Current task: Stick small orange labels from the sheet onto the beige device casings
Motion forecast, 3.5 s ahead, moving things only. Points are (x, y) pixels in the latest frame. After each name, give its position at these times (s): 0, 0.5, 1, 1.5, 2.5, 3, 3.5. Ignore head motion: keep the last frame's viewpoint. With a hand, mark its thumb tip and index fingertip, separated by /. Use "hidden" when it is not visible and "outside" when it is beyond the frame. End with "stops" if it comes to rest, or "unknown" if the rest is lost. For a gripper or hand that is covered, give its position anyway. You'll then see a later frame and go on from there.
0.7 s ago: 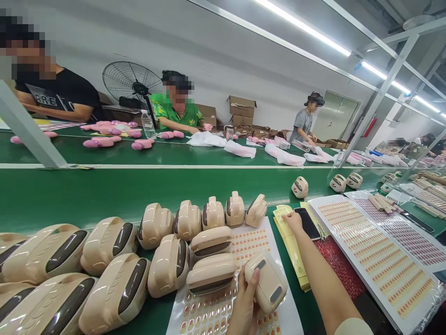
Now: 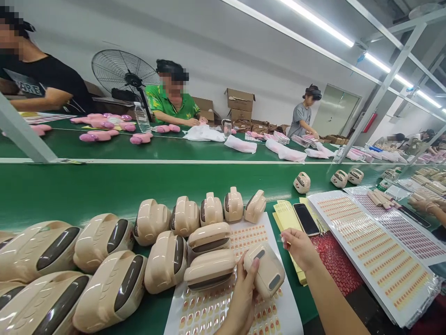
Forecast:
beige device casing with cartoon print: (265, 270) (260, 264) (260, 267) (262, 269) (262, 273) (264, 289) (264, 286)
left hand: (254, 257)/(250, 251) (260, 278)/(274, 262) (264, 307)/(273, 289) (266, 289)/(262, 309) (260, 326)/(264, 304) (264, 290)/(252, 253) (256, 266)/(253, 257)
right hand: (282, 232)/(284, 238) (292, 262)/(292, 261) (285, 282)/(283, 284) (274, 304)/(272, 309) (277, 248)/(284, 228) (302, 258)/(303, 257) (272, 281)/(275, 285)

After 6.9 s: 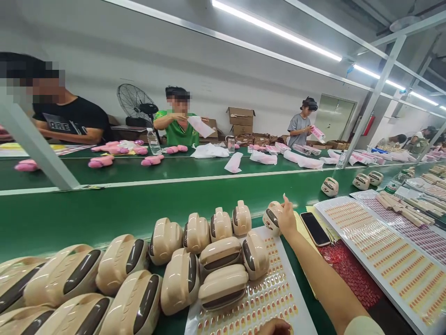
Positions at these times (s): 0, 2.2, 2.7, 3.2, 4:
beige device casing with cartoon print: (255, 255) (255, 255) (255, 255) (270, 257) outside
white sheet of orange labels: (249, 296) (249, 296) (249, 296) (249, 296) (255, 333)
right hand: (283, 215)/(282, 197) (265, 210)/(270, 202) (294, 213)/(296, 211) (287, 245)/(281, 249) outside/(268, 323)

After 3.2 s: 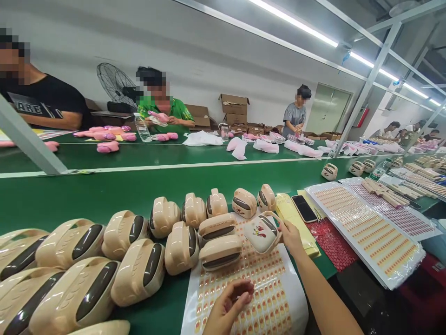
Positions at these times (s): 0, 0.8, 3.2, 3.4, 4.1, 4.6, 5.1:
beige device casing with cartoon print: (262, 233) outside hidden outside outside outside outside
white sheet of orange labels: (245, 277) (246, 287) (248, 301) stops
left hand: (246, 291)/(250, 281) outside/(202, 300) unknown
right hand: (277, 221)/(272, 225) (266, 304)/(259, 283) (315, 315)/(312, 307) outside (314, 310)/(314, 308) outside outside

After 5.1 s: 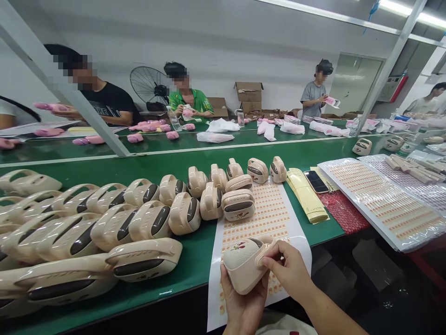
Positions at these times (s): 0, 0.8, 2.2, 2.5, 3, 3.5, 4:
beige device casing with cartoon print: (246, 264) (248, 269) (233, 267) (237, 267) (262, 287) (262, 291) (265, 288)
left hand: (229, 265)/(240, 248) (229, 266)/(239, 253) (214, 268)/(227, 248) (212, 277)/(222, 254) (258, 318)/(258, 261) (263, 322)/(263, 260) (268, 322)/(264, 262)

